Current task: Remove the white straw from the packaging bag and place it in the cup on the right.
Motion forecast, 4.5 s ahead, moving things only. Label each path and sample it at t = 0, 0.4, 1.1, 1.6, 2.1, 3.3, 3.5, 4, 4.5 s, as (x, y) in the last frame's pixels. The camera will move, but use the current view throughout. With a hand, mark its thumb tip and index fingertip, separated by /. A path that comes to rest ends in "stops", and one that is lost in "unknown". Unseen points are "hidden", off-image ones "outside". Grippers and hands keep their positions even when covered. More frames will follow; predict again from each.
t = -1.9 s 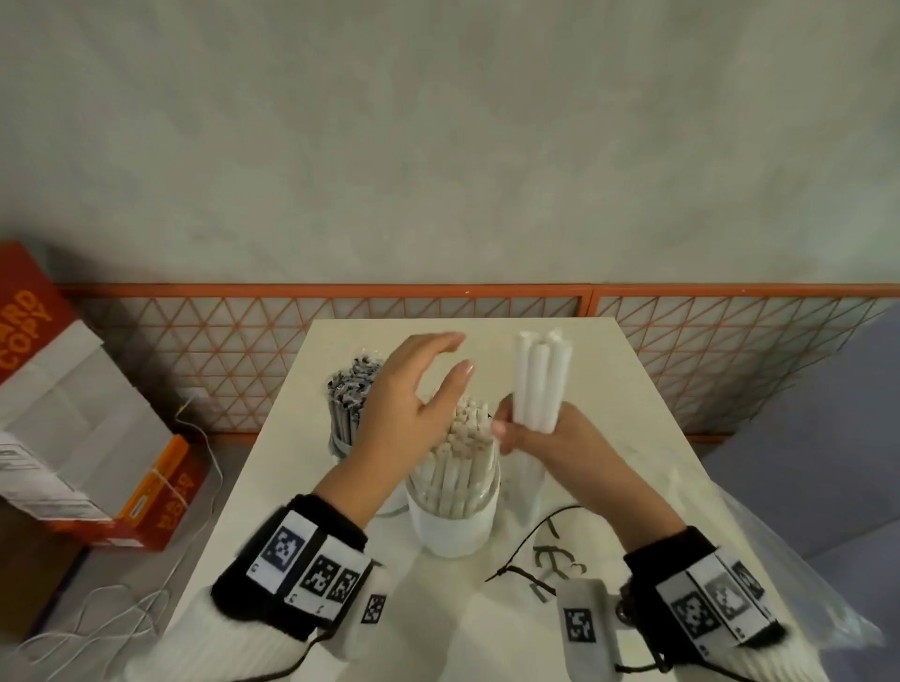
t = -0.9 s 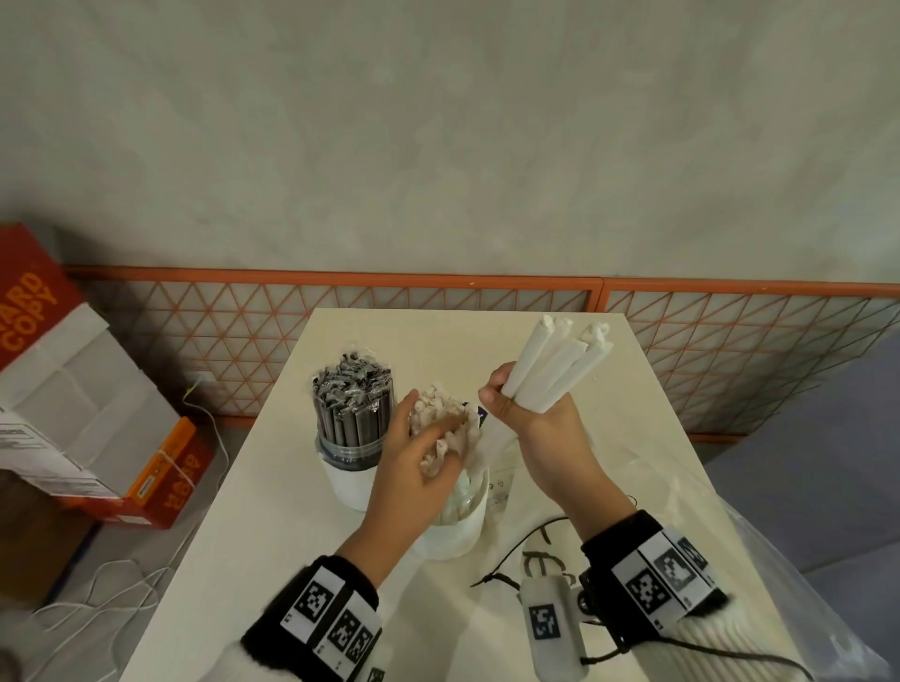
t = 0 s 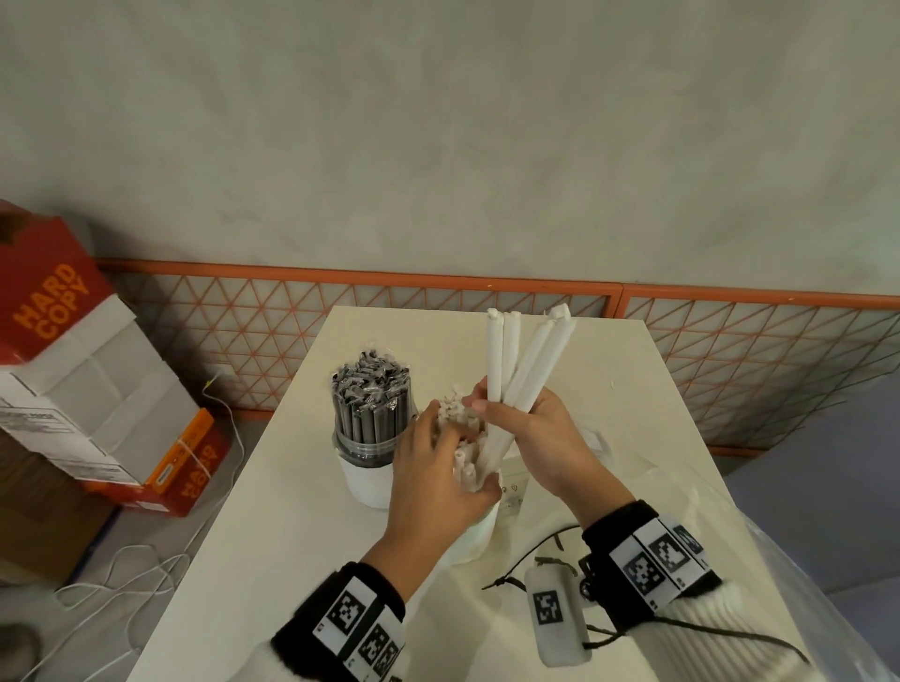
bunch of white wrapped straws: (510, 395) (498, 387) (484, 426) (480, 410) (498, 411) (550, 387) (540, 390) (525, 402) (564, 383)
left hand: (495, 480)/(467, 431) (495, 477)/(457, 420) (500, 475)/(443, 397) (493, 448)/(466, 414) (497, 440)/(465, 370) (500, 448)/(492, 450) (498, 464)/(483, 469) (497, 460)/(485, 413) (498, 461)/(455, 392)
right hand: (472, 407)/(475, 396) (449, 404)/(467, 391) (433, 431)/(457, 409) (435, 421)/(464, 383) (457, 424)/(467, 412) (524, 367)/(508, 379) (512, 369)/(497, 379) (496, 383)/(485, 393) (529, 371)/(514, 367)

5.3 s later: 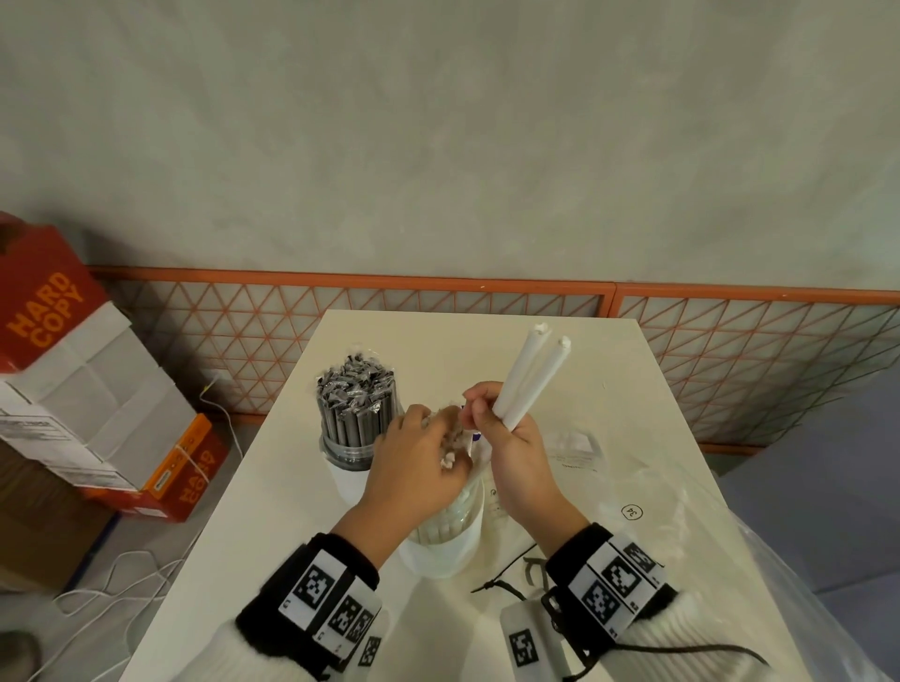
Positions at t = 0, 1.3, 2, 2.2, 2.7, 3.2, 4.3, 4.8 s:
single white wrapped straw: hidden hidden hidden hidden hidden hidden (628, 447) (541, 420)
clear plastic bag with black trim: (612, 525) (612, 525) (600, 549) (601, 550) (622, 547) (651, 557) (656, 581) (656, 581)
left hand: (466, 452)/(460, 412) (498, 467)/(497, 444) (547, 583)/(556, 569) (526, 593)/(528, 528) (552, 521)/(546, 506) (582, 591)/(599, 558) (491, 503)/(469, 471) (464, 476)/(431, 411)
right hand: (475, 402)/(467, 403) (463, 471)/(486, 407) (617, 553)/(614, 506) (635, 563)/(617, 524) (659, 535)/(662, 485) (555, 570)/(546, 567) (632, 413)/(621, 417) (558, 391)/(551, 387)

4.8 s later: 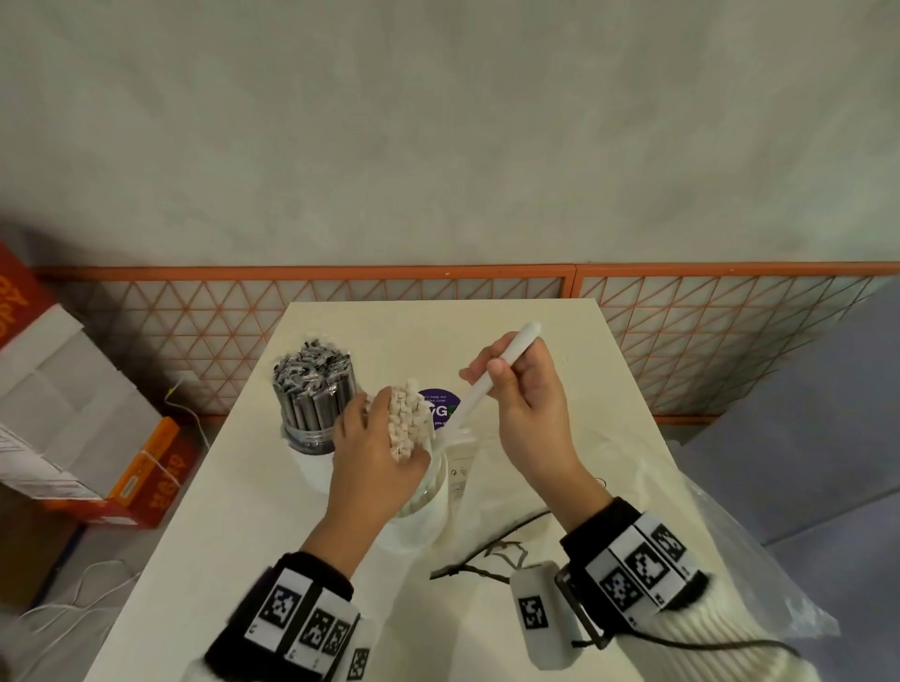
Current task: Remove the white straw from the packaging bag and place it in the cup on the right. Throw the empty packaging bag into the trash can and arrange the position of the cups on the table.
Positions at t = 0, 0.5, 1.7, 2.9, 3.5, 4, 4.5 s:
single white wrapped straw: (482, 387) (437, 423) hidden hidden hidden hidden hidden
clear plastic bag with black trim: (555, 513) (555, 513) (585, 497) (690, 547) (796, 579) outside hidden
left hand: (420, 449)/(386, 390) (425, 426)/(394, 384) (486, 588)/(503, 550) (606, 536)/(541, 471) (712, 560)/(700, 526) outside unknown
right hand: (498, 359)/(489, 354) (428, 405)/(419, 403) (540, 587)/(531, 496) (720, 593)/(735, 591) (774, 604)/(780, 573) outside unknown

